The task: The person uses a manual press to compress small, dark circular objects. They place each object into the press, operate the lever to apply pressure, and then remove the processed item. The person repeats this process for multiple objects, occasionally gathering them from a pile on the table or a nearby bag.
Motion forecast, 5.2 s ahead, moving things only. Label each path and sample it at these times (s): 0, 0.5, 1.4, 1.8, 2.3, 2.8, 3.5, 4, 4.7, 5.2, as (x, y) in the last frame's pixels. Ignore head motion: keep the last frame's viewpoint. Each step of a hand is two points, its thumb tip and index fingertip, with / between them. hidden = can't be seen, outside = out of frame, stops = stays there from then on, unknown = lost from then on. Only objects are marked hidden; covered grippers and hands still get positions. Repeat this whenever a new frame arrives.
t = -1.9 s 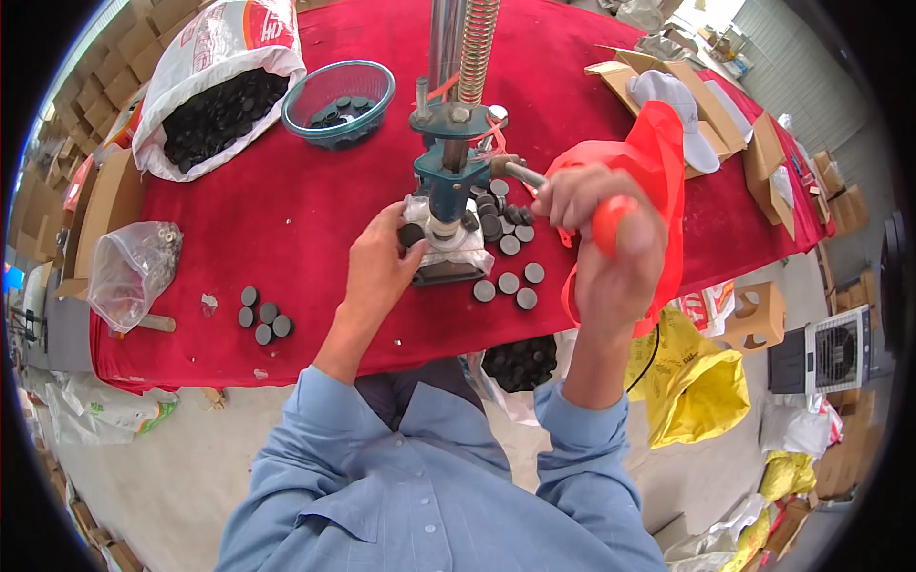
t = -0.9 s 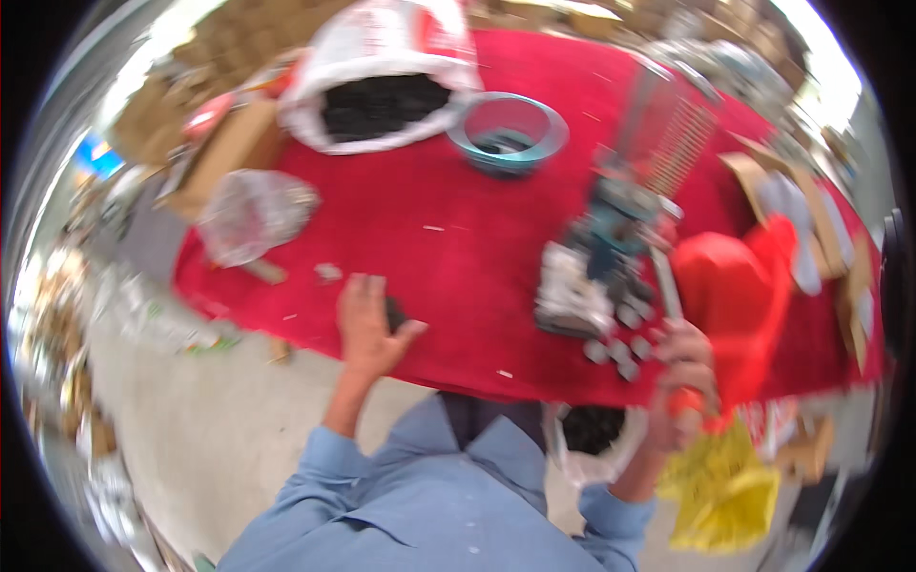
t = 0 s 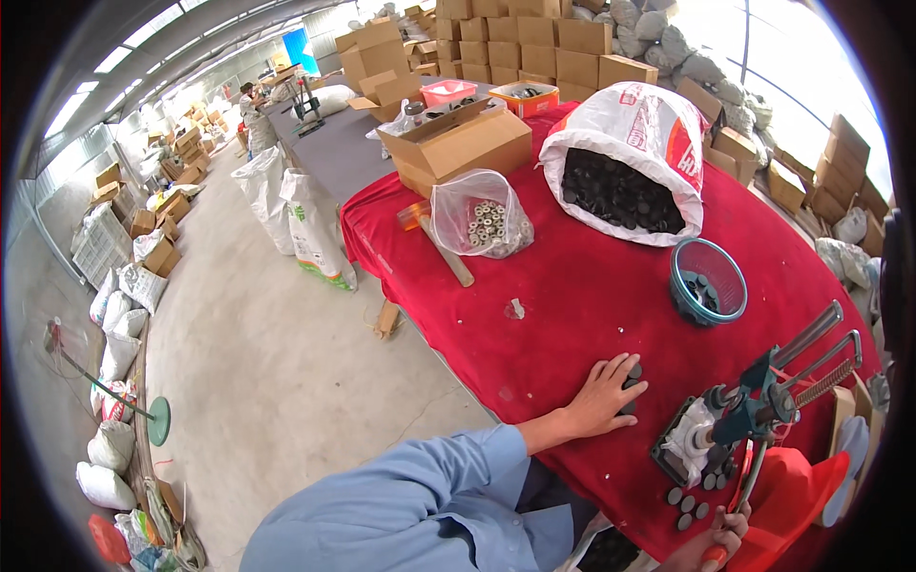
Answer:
press lever with red knob: (744, 498) (745, 501) (797, 466) (784, 480) (753, 495) (766, 489) (747, 497) (739, 502) (798, 460) (761, 489)
dark round cap: (630, 385) (632, 388) (632, 388) (632, 388) (630, 386) (654, 414) hidden hidden hidden hidden
dark round cap: (650, 422) (650, 422) (650, 422) (650, 422) hidden hidden hidden (622, 397) (742, 451) hidden
dark round cap: (627, 408) (633, 406) (735, 451) (735, 450) hidden hidden hidden hidden hidden hidden
left hand: (632, 419)/(644, 384) (614, 435)/(627, 417) (686, 445)/(702, 409) (690, 446)/(703, 407) (609, 400)/(622, 384) (644, 422)/(655, 400) (661, 424)/(668, 403) (613, 410)/(624, 391) (680, 443)/(696, 410) (679, 435)/(694, 407)
right hand: (716, 566)/(721, 533) (709, 567)/(712, 540) (824, 484)/(794, 474) (786, 525)/(764, 506) (719, 565)/(712, 533) (747, 550)/(735, 523) (711, 567)/(709, 532) (712, 567)/(711, 538) (832, 475)/(801, 472) (737, 558)/(727, 528)

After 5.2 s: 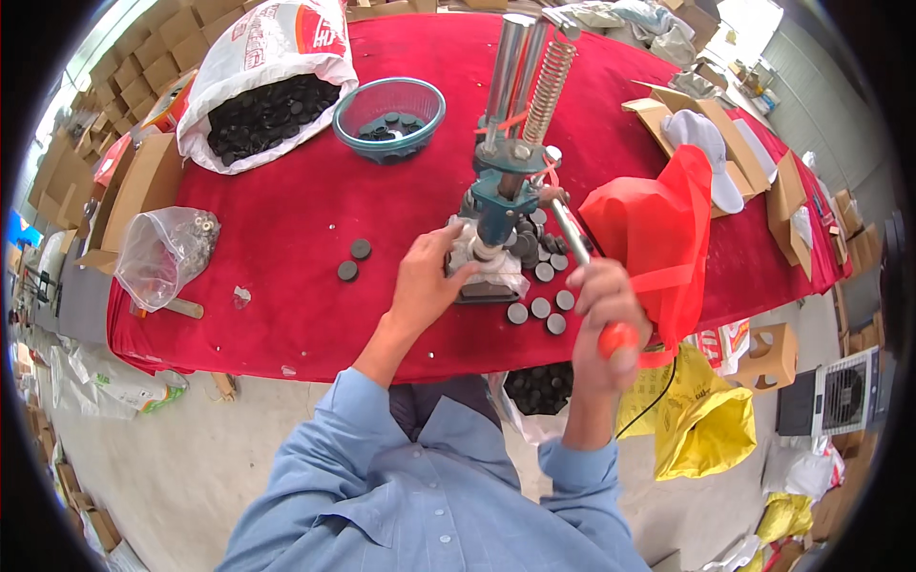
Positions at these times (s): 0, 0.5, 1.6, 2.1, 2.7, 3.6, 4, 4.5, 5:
press lever with red knob: (582, 257) (580, 263) (576, 272) (573, 274) (572, 272) (607, 175) (603, 223) (588, 245) (575, 264)
dark round cap: (348, 270) hidden (462, 256) (466, 258) (459, 255) (473, 258) (473, 256) hidden hidden
left hand: (466, 264)/(453, 230) (384, 259)/(384, 241) (470, 275)/(476, 243) (473, 278)/(477, 243) (473, 272)/(465, 244) (487, 266)/(474, 223) (490, 265)/(473, 224) (502, 257)/(482, 216) (495, 260)/(478, 223)
right hand: (627, 349)/(587, 319) (621, 346)/(595, 321) (614, 359)/(585, 324) (614, 355)/(586, 330) (612, 356)/(581, 329) (668, 112)/(611, 155) (671, 259)/(611, 253) (658, 304)/(614, 283) (618, 353)/(582, 323)

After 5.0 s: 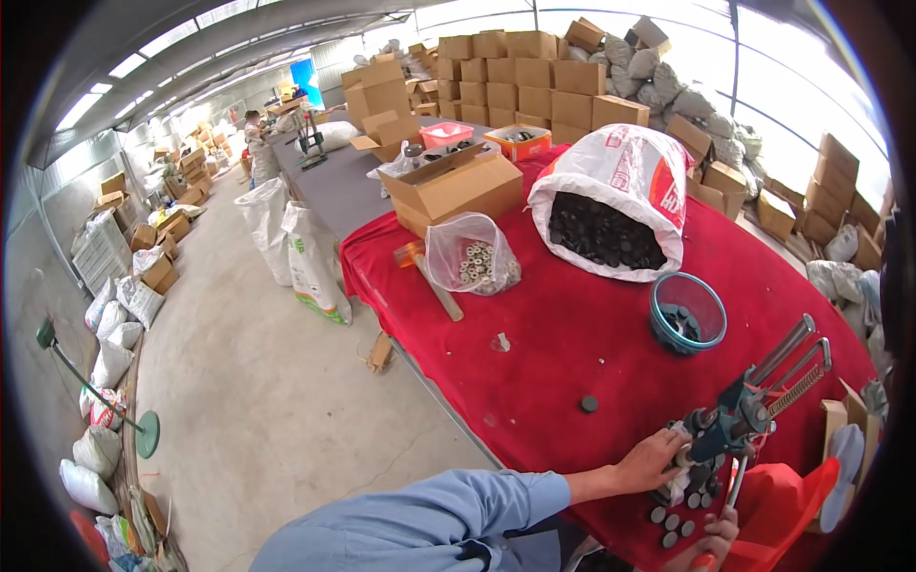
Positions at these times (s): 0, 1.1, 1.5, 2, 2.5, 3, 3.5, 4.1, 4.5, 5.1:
press lever with red knob: (733, 498) (727, 502) (729, 500) (731, 493) (732, 490) (733, 491) (731, 507) (781, 462) (785, 458) (732, 502)
dark round cap: (588, 403) (589, 406) (589, 411) (586, 408) (584, 409) (586, 408) (592, 409) (670, 453) (673, 454) (654, 451)
left hand: (674, 468)/(688, 436) (591, 423)/(600, 411) (590, 421)/(597, 400) (587, 425)/(595, 413) (584, 428)/(593, 414) (584, 426)/(594, 413) (589, 423)/(596, 410) (660, 465)/(674, 428) (669, 468)/(685, 426) (652, 463)/(670, 424)
right hand: (709, 566)/(704, 538) outside/(703, 540) (702, 571)/(705, 539) (706, 566)/(708, 539) outside/(700, 547) outside/(704, 544) outside/(696, 545) (821, 459)/(785, 462) (828, 447)/(788, 454) (703, 569)/(694, 539)

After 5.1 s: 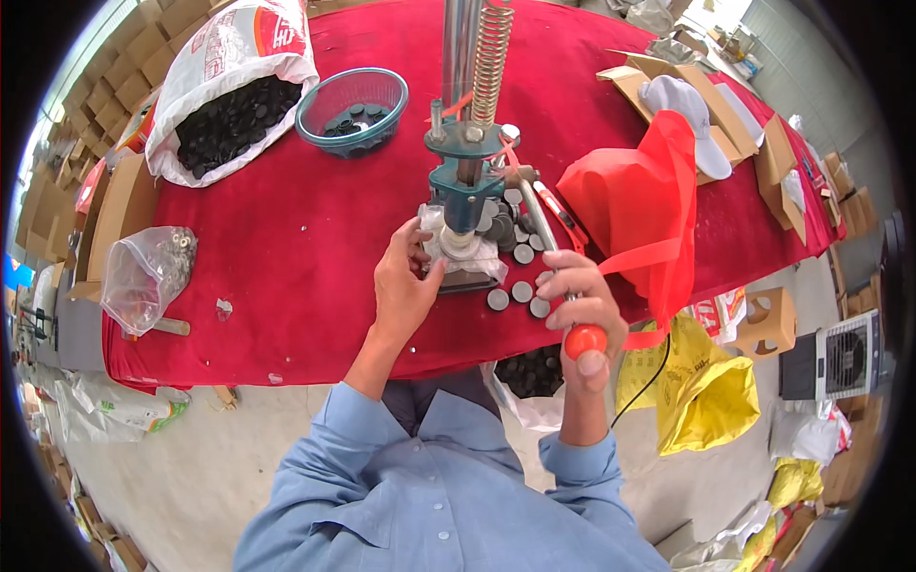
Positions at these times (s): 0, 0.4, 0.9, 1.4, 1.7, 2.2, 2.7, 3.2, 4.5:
dark round cap: (424, 259) (446, 244) hidden hidden hidden hidden hidden hidden hidden
grey-faced round cap: (497, 299) (497, 299) (497, 299) (509, 296) hidden hidden hidden (481, 313) (447, 303)
left hand: (442, 263)/(418, 218) (464, 249)/(433, 201) (473, 245)/(441, 206) (525, 322)/(525, 302) (524, 305)/(525, 290) (521, 303)/(519, 290) (501, 314)/(502, 307) (482, 323)/(484, 293) (447, 318)/(444, 282)
right hand: (594, 361)/(552, 320) (608, 345)/(559, 303) (607, 334)/(561, 311) (605, 337)/(566, 300) unknown

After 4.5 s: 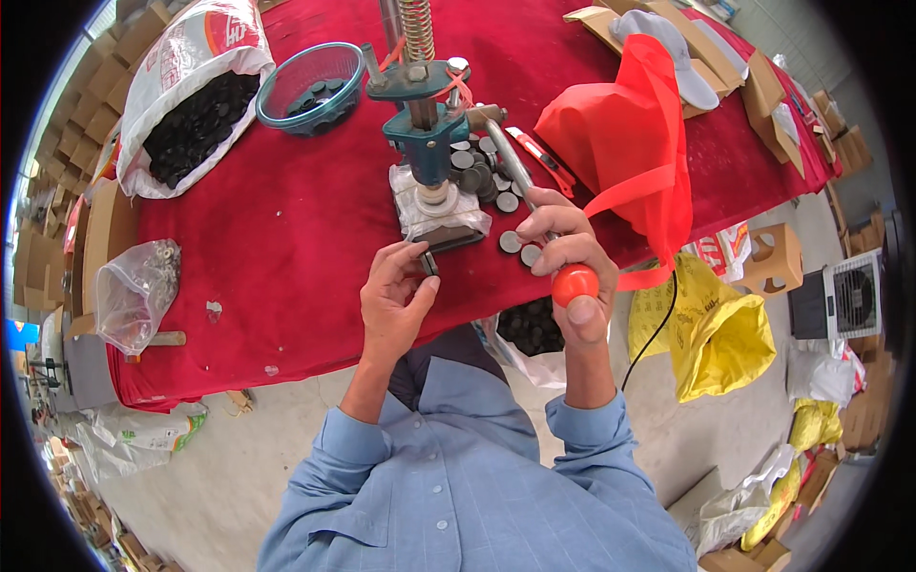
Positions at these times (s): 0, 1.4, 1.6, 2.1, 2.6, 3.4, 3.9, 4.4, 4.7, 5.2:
press lever with red knob: (530, 193) (520, 95) (521, 99) (528, 191) (505, 53) (485, 80) stops
grey-faced round cap: (428, 263) (418, 206) (417, 205) (412, 205) (386, 251) (497, 262) (492, 258) (488, 260) (494, 259) hidden
pile of dark round caps: (484, 174) (484, 174) (484, 174) (484, 174) (484, 174) (484, 174) (483, 185) (499, 189) (496, 207) (533, 241)
left hand: (432, 280)/(424, 242) (446, 206)/(404, 160) (448, 205)/(400, 160) (443, 212)/(397, 163) (390, 266)/(360, 214) (500, 275)/(496, 242) (491, 276)/(485, 243) (488, 277)/(484, 247) (504, 278)/(485, 237) (550, 291)/(515, 226)
right hand: (581, 312)/(534, 268) (605, 20)/(531, 79) (610, 39)/(535, 93) (585, 306)/(537, 273) outside/(491, 13) (528, 237)/(543, 203) (452, 192)/(451, 164) (409, 165)/(425, 151) (467, 165)/(471, 153) (548, 227)/(545, 216)

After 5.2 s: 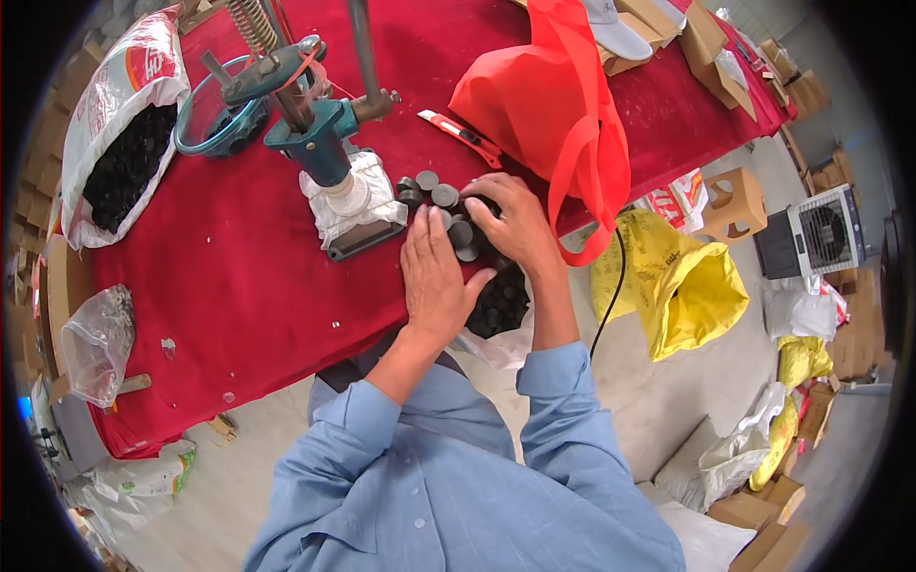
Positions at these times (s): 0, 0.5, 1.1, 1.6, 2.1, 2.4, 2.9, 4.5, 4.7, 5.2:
pile of dark round caps: (458, 222) (485, 229) (480, 217) (485, 226) (523, 227) (530, 234) (534, 233) hidden hidden hidden
left hand: (487, 271)/(435, 209) (499, 261)/(487, 189) (472, 191)/(446, 169) (481, 192)/(472, 176) (521, 204)/(521, 198) (526, 206)/(529, 206) (507, 206)/(526, 214) (236, 342)/(239, 335) stops
right hand: (472, 204)/(468, 193) (517, 221)/(526, 218) (486, 186)/(480, 157) (493, 194)/(484, 179) (538, 213)/(533, 200) (546, 217)/(541, 208) (550, 219)/(541, 210) (537, 249)/(535, 236) (484, 238)/(479, 221) (473, 167)/(474, 140)

